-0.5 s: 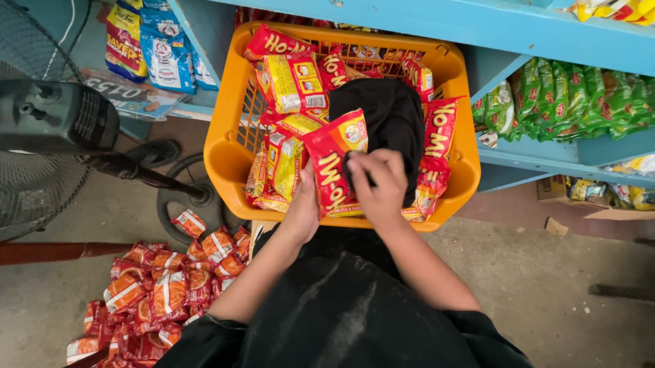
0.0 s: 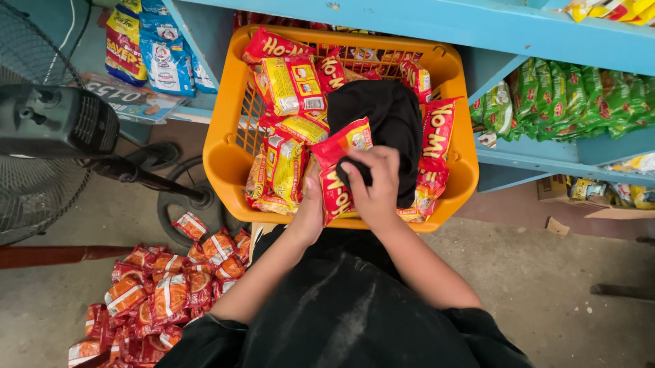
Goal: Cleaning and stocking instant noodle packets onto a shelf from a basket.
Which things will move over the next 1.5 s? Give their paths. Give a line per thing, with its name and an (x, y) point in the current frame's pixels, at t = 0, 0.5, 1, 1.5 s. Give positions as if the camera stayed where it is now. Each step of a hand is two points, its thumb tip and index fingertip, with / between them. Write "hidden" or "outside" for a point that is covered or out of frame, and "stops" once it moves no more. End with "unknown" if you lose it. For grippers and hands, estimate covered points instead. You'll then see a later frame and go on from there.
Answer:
red Ho-Mi noodle packet: (343, 169) (335, 164) (340, 121) (349, 69)
black cloth: (386, 128) (381, 125) (403, 122) (384, 126)
left hand: (309, 176)/(332, 146) (305, 172)/(315, 149) (306, 135)/(323, 119) (308, 67)/(347, 57)
right hand: (342, 169)/(345, 155) (336, 168)/(337, 170) (341, 169)/(344, 128) (367, 110)/(382, 47)

